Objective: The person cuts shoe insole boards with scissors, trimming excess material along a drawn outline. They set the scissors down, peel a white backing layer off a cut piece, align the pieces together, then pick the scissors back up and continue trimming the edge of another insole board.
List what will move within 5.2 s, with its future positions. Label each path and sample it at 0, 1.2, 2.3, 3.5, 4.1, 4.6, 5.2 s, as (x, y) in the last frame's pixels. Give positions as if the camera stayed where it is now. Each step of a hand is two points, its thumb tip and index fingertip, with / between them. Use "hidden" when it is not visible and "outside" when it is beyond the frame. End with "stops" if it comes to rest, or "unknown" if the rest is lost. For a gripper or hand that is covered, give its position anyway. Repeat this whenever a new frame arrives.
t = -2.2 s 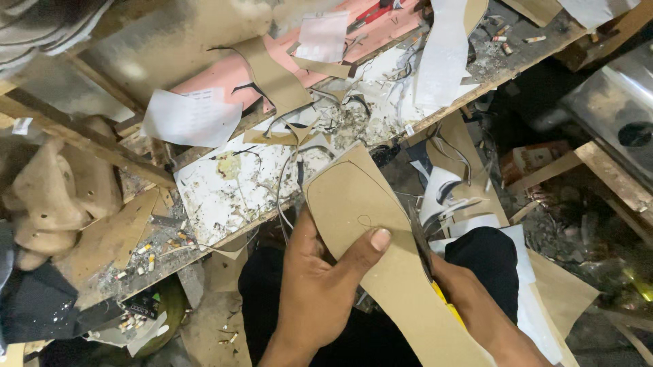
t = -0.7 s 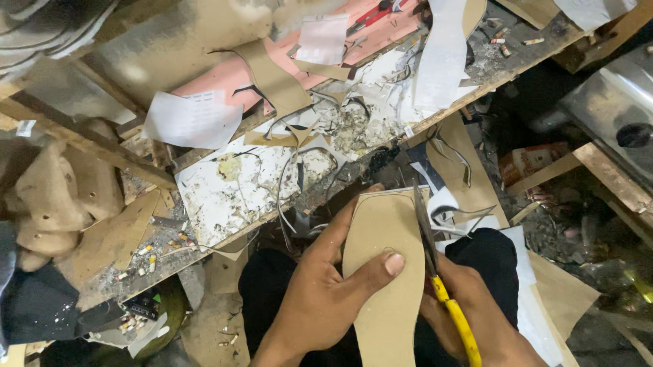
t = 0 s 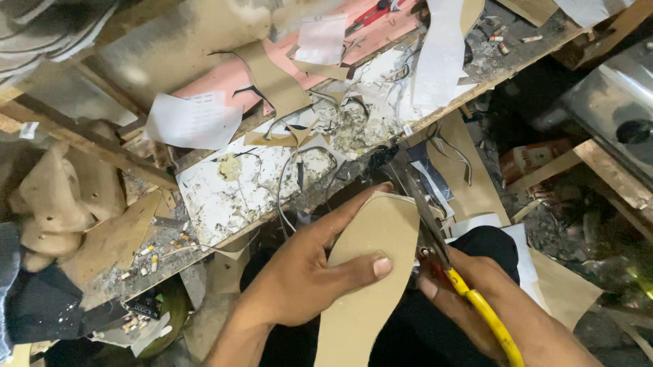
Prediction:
tan cut insole marked 8: (352, 321) (277, 233) (258, 229) (254, 166) (374, 251) (323, 173) (290, 205)
scissors with yellow and red handles: (443, 257) (416, 248) (430, 245) (433, 261) (456, 280) (434, 267) (418, 284)
left hand: (387, 265)/(382, 190) (360, 213)/(364, 201) (367, 219)/(373, 206) (350, 216)/(358, 206) (341, 197)/(352, 175) (362, 227)/(351, 202) (366, 246)/(317, 196)
right hand: (421, 288)/(412, 263) (390, 273)/(382, 257) (406, 271)/(401, 263) (420, 294)/(423, 284) (427, 298)/(433, 289) (425, 313)/(434, 258) (410, 320)/(427, 269)

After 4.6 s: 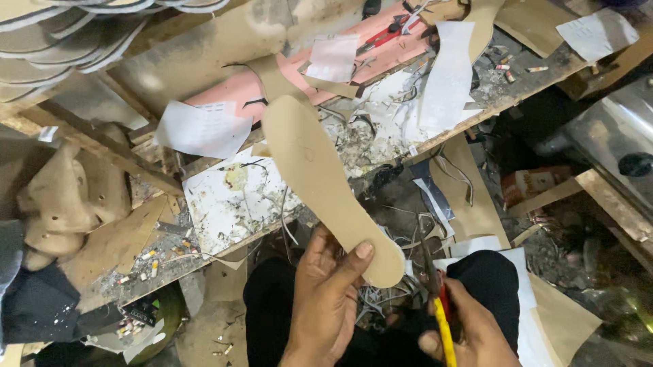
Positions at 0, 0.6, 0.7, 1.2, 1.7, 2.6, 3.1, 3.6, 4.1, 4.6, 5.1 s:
tan cut insole marked 8: (329, 189) (294, 219) (289, 218) (283, 203) (345, 198) (377, 212) (373, 251) (363, 212) (380, 202) (392, 193) (290, 225)
scissors with yellow and red handles: (434, 287) (417, 304) (417, 306) (419, 313) (442, 269) (460, 259) (451, 282) (456, 254) (468, 257) (478, 252) (418, 271)
left hand: (365, 246)/(354, 219) (368, 264)/(321, 211) (365, 265)/(323, 213) (359, 268)/(324, 213) (363, 248)/(359, 222) (370, 250)/(379, 245) (307, 215)/(365, 201) (364, 242)/(387, 240) (339, 244)/(354, 233) (362, 261)/(361, 249) (371, 249)/(350, 230)
right hand: (423, 334)/(434, 278) (407, 341)/(427, 290) (419, 334)/(430, 290) (441, 329)/(437, 297) (423, 298)/(423, 286) (411, 289)/(413, 274) (411, 315)/(418, 298) (416, 284)/(412, 272) (414, 287)/(414, 271) (421, 277)/(422, 261) (389, 293)/(400, 282)

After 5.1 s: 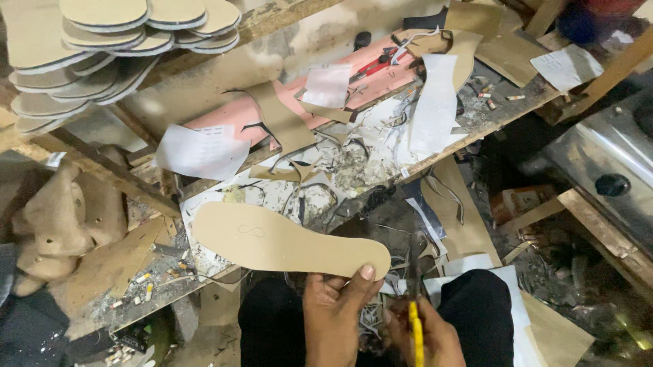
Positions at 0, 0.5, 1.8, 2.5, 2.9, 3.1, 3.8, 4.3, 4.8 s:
tan cut insole marked 8: (288, 245) (386, 196) (433, 214) outside outside stops
scissors with yellow and red handles: (413, 288) (438, 287) (435, 266) (463, 278) (437, 283) (430, 299) (425, 281) (438, 206) (447, 246)
tan board with black underside: (280, 118) (280, 118) (280, 118) (280, 118) (280, 118) (280, 118) (284, 122) (348, 187) (386, 178)
thin curved offcut strip: hidden hidden hidden hidden hidden hidden hidden (366, 280) (396, 218)
left hand: (367, 267)/(346, 249) (338, 259)/(325, 237) (385, 292)/(375, 277) (282, 24)/(285, 24) (394, 134)/(391, 122) (345, 135)/(334, 115) (291, 152)/(281, 143) (355, 227)/(353, 223) (397, 246)/(392, 246)
right hand: (385, 312)/(395, 300) (401, 308)/(408, 303) (397, 292)/(405, 267) (427, 299)/(433, 290) (417, 313)/(427, 285) (420, 306)/(432, 284) (405, 291)/(417, 279) (401, 228)/(406, 220) (404, 277)/(416, 256)

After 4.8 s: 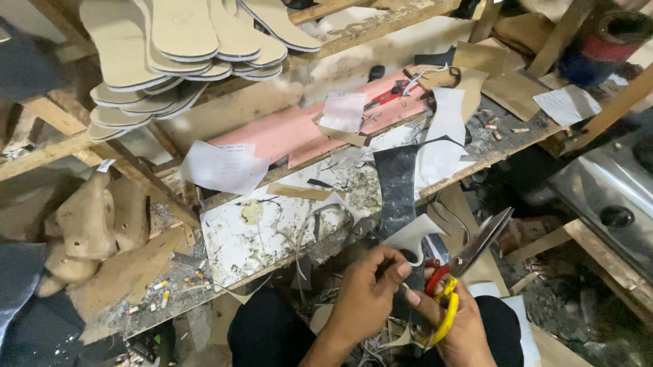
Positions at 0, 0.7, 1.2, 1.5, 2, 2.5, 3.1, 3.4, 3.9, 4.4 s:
scissors with yellow and red handles: (456, 267) (470, 255) (383, 184) (366, 166) stops
tan board with black underside: (398, 199) (411, 229) (304, 227) (286, 228) (263, 273) (392, 248) (538, 260) (484, 235) (444, 163) (401, 225)
white backing sheet: (445, 133) (445, 133) (445, 133) (445, 133) (445, 133) (445, 133) (450, 123) (416, 172) (371, 162) (361, 257)
plain tan curved board: (471, 92) (471, 92) (471, 92) (471, 92) (471, 92) (471, 92) (472, 87) (468, 137) (435, 155) (435, 155)
thin curved offcut strip: (408, 236) (260, 152) stops
left hand: (408, 265)/(403, 265) (351, 222)/(344, 210) (296, 238)/(290, 222) (285, 254)/(273, 236) (257, 280)/(239, 243) (366, 214)/(388, 209) (447, 154)/(434, 124) (404, 185)/(399, 168) (344, 211)/(339, 187) (370, 272)/(366, 253)
right hand: (413, 298)/(424, 278) (421, 281)/(435, 264) (394, 211)/(408, 196) (389, 187)/(390, 169) (445, 149)/(461, 139) (420, 251)/(391, 240) (574, 258)/(539, 236) (488, 230)/(462, 224) (434, 161)/(421, 157) (401, 277)/(396, 255)

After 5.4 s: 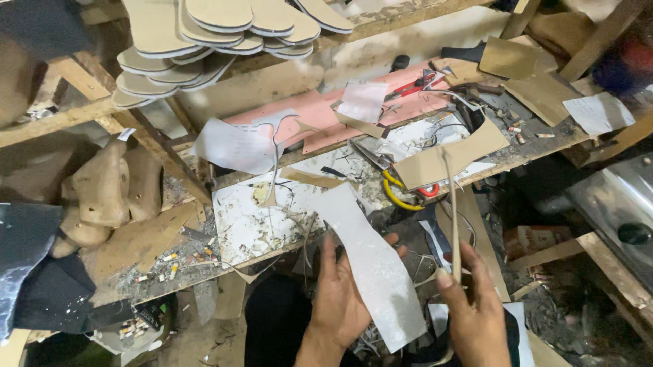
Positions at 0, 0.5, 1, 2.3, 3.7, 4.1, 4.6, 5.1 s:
tan board with black underside: (454, 245) (483, 247) (399, 261) (357, 244) (379, 252) (386, 271) (385, 271) (406, 257)
white backing sheet: (369, 260) (376, 254) (363, 255) hidden (387, 265) (407, 299) (404, 299) (388, 317)
left hand: (331, 238)/(381, 231) (357, 240)/(364, 231) (361, 255)/(381, 233) (325, 213)/(345, 195) (354, 208)/(387, 201) (380, 228)/(428, 240) (383, 228)/(423, 247) (381, 230)/(415, 255)
right hand: (438, 273)/(456, 244) (459, 285)/(491, 252) (384, 315)/(432, 254) (395, 310)/(418, 262) (417, 296)/(417, 274) (436, 257)/(437, 214) (428, 261)/(431, 225) (439, 299)/(433, 281)

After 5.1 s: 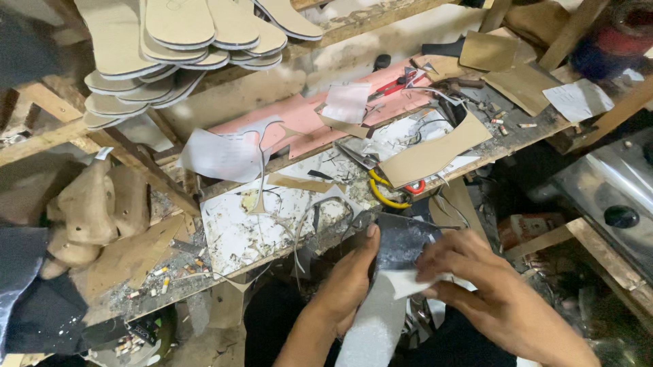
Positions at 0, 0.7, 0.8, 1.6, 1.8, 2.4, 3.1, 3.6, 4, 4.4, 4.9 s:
tan board with black underside: (396, 255) (376, 278) (376, 278) (394, 281) (378, 259) (382, 259) (383, 244) (397, 241) (410, 212) (399, 254) (397, 246)
white backing sheet: (380, 316) (396, 302) (394, 302) (402, 302) (382, 267) (386, 267) (461, 261) (403, 235) (414, 213) (409, 249) (403, 246)
left hand: (369, 229)/(405, 252) (375, 235)/(427, 257) (376, 236)/(427, 265) (418, 273)/(427, 265) (375, 223)/(381, 209) (342, 223)/(386, 216) (343, 226)/(347, 207) (357, 245)/(351, 221) (395, 296)/(377, 255) (391, 305)/(384, 283) (385, 296)/(391, 294)
right hand: (429, 295)/(422, 278) (420, 255)/(426, 229) (417, 255)/(423, 231) (429, 234)/(434, 207) (414, 277)/(413, 245) (426, 285)/(423, 255) (434, 306)/(429, 283) (453, 300)/(450, 279) (403, 317)/(406, 276) (403, 326)/(405, 282) (403, 313)/(407, 278)

